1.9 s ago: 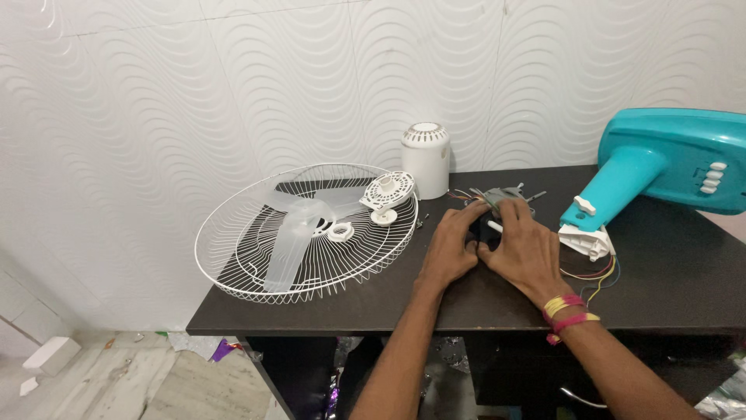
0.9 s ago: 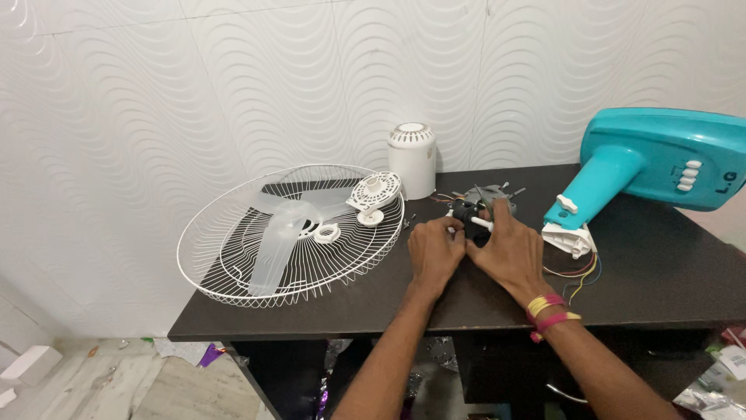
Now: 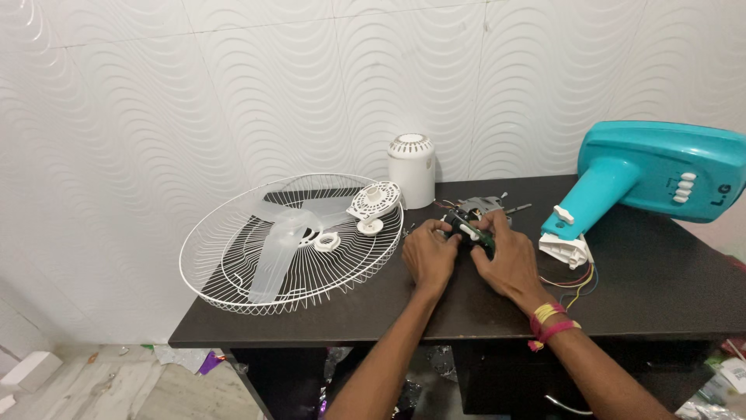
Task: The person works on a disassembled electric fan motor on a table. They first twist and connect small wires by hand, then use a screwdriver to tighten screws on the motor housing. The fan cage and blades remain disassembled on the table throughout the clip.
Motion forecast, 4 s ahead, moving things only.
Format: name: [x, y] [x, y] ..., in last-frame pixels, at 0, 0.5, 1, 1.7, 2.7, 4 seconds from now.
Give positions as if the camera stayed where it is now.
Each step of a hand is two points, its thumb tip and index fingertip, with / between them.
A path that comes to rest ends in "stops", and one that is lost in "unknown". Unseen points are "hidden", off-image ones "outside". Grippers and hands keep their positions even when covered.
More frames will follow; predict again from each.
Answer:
green-handled screwdriver: [478, 236] [475, 237] [477, 241] [478, 242] [489, 223] [487, 221]
left hand: [458, 237]/[448, 232] [452, 236]/[444, 222] [452, 237]/[450, 220] [451, 245]/[449, 215] [454, 250]/[467, 222] [462, 252]/[462, 229]
right hand: [475, 245]/[487, 222] [467, 241]/[481, 228] [472, 242]/[478, 235] [471, 242]/[475, 235] [462, 252]/[493, 221] [464, 248]/[491, 218]

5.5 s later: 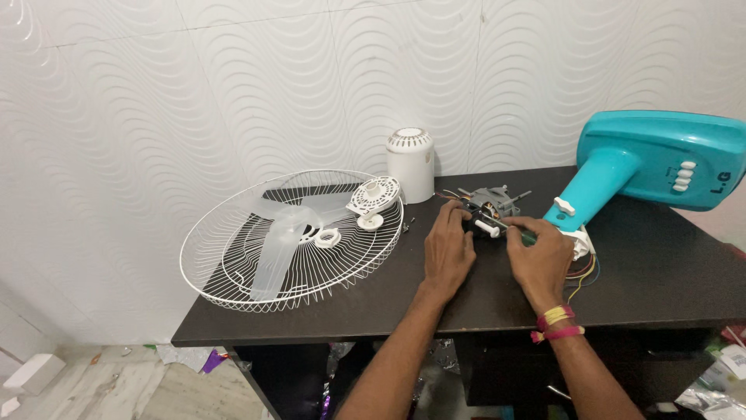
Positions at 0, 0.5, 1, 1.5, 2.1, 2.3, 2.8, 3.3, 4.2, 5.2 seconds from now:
green-handled screwdriver: [515, 231] [514, 230] [507, 226] [495, 223] [491, 217] [489, 216] [494, 217] [498, 224] [497, 223] [489, 218]
left hand: [469, 235]/[467, 215] [470, 235]/[466, 216] [466, 232]/[463, 213] [458, 232]/[462, 215] [459, 241]/[459, 205] [460, 246]/[463, 212] [459, 236]/[458, 209] [458, 220]/[453, 202] [456, 233]/[460, 209] [469, 240]/[463, 206]
right hand: [512, 225]/[508, 217] [511, 225]/[508, 220] [500, 225]/[500, 214] [495, 223]/[494, 215] [494, 222]/[492, 215] [495, 220]/[493, 212] [495, 220]/[495, 213] [499, 222]/[499, 215] [500, 220]/[501, 215] [479, 224]/[491, 215]

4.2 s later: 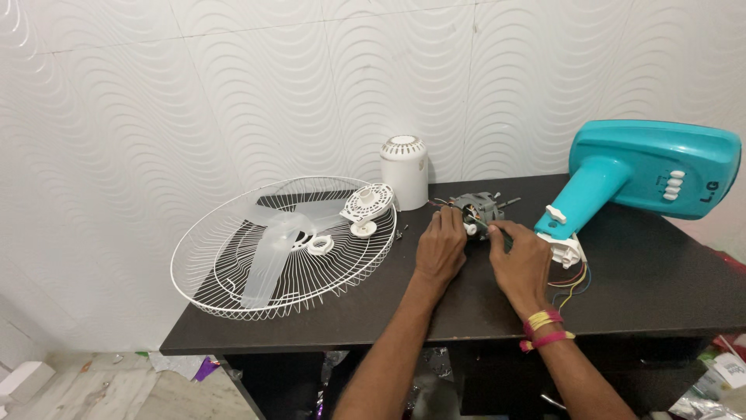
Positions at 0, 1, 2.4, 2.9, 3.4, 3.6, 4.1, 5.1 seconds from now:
green-handled screwdriver: [490, 230] [482, 225] [502, 233] [504, 237] [503, 235] [502, 234] [491, 229] [491, 228]
right hand: [492, 227]/[494, 222] [472, 231]/[485, 222] [498, 232]/[499, 226] [498, 234]/[495, 228] [497, 234]/[496, 227] [497, 234]/[495, 224] [495, 238]/[486, 225] [500, 229]/[506, 231]

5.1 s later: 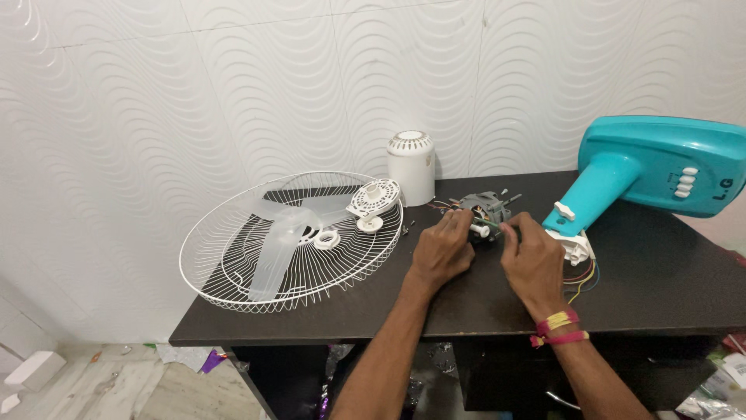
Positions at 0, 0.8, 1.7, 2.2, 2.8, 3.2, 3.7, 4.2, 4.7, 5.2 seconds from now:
grey metal fan motor: [484, 211] [481, 213] [480, 210] [479, 212] [474, 213] [467, 216] [469, 216] [471, 214] stops
green-handled screwdriver: [497, 225] [499, 227] [506, 230] [504, 230] [492, 215] [482, 206] [481, 206] [505, 209] [520, 224] [521, 236]
white oscillation knob with black gear cover: [479, 230] [478, 230] [476, 229] [475, 230] [473, 230] [472, 231] [475, 229] [488, 231] [489, 241] [496, 254]
left hand: [462, 242]/[465, 219] [460, 241]/[464, 219] [459, 242]/[464, 218] [476, 249]/[463, 212] [457, 242]/[454, 212] [443, 227]/[445, 214] [454, 223]/[453, 216] [454, 224]/[453, 213] [443, 215]/[443, 206] [498, 258]/[481, 248]
right hand: [505, 227]/[511, 229] [501, 231]/[505, 225] [503, 231]/[507, 222] [500, 237]/[501, 222] [475, 213]/[486, 213] [467, 216]/[478, 213] [474, 217]/[482, 211] [494, 219]/[502, 214] [500, 232]/[500, 234] [496, 246]/[493, 242]

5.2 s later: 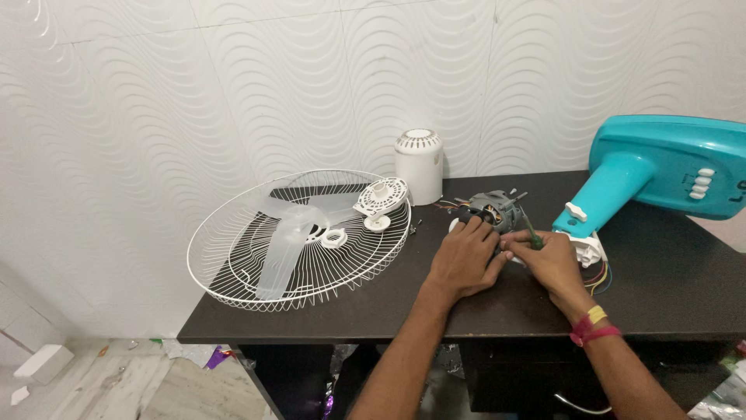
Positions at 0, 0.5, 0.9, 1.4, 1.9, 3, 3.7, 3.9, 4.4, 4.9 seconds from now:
green-handled screwdriver: [533, 234] [538, 233] [543, 232] [554, 228] [543, 229] [520, 237] [510, 245] [512, 241] [512, 243] [507, 247]
white oscillation knob with black gear cover: [507, 252] [511, 258] [508, 252] [504, 241] [499, 233] [355, 219] [367, 223] stops
left hand: [510, 256]/[492, 246] [509, 254]/[496, 243] [509, 260]/[497, 237] [506, 249]/[489, 229] [488, 233]/[492, 215] [339, 204]/[319, 197] [482, 248]/[486, 242] [486, 254]/[485, 244] [451, 253]/[451, 249] [430, 239]/[435, 238]
right hand: [507, 244]/[504, 240] [511, 243]/[507, 238] [513, 242]/[510, 235] [533, 232]/[525, 227] [526, 235]/[524, 234] [507, 239]/[510, 234] [491, 253]/[492, 246] [491, 251]/[488, 249] [495, 240]/[484, 249] [490, 246]/[485, 256]

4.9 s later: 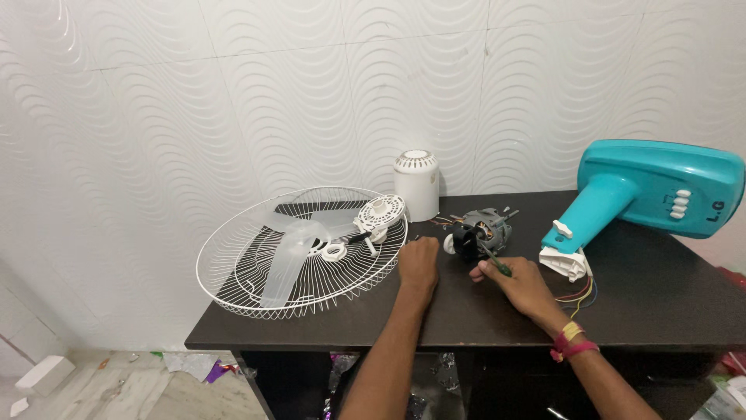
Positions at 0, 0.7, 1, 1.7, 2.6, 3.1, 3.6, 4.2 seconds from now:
green-handled screwdriver: [498, 264] [494, 267] [493, 267] [507, 255] [533, 242] [537, 245] [539, 254] [535, 260]
left hand: [426, 255]/[430, 255] [424, 253]/[424, 245] [422, 247]/[423, 245] [440, 251]/[437, 235] [471, 255]/[460, 220] [472, 257]/[465, 222] [475, 254]/[466, 220] [491, 250]/[472, 213]
right hand: [482, 263]/[477, 272] [478, 267]/[475, 276] [478, 268]/[476, 273] [493, 256]/[499, 257] [527, 240]/[525, 246] [535, 246]/[539, 235] [532, 252]/[536, 243] [529, 252]/[533, 252]

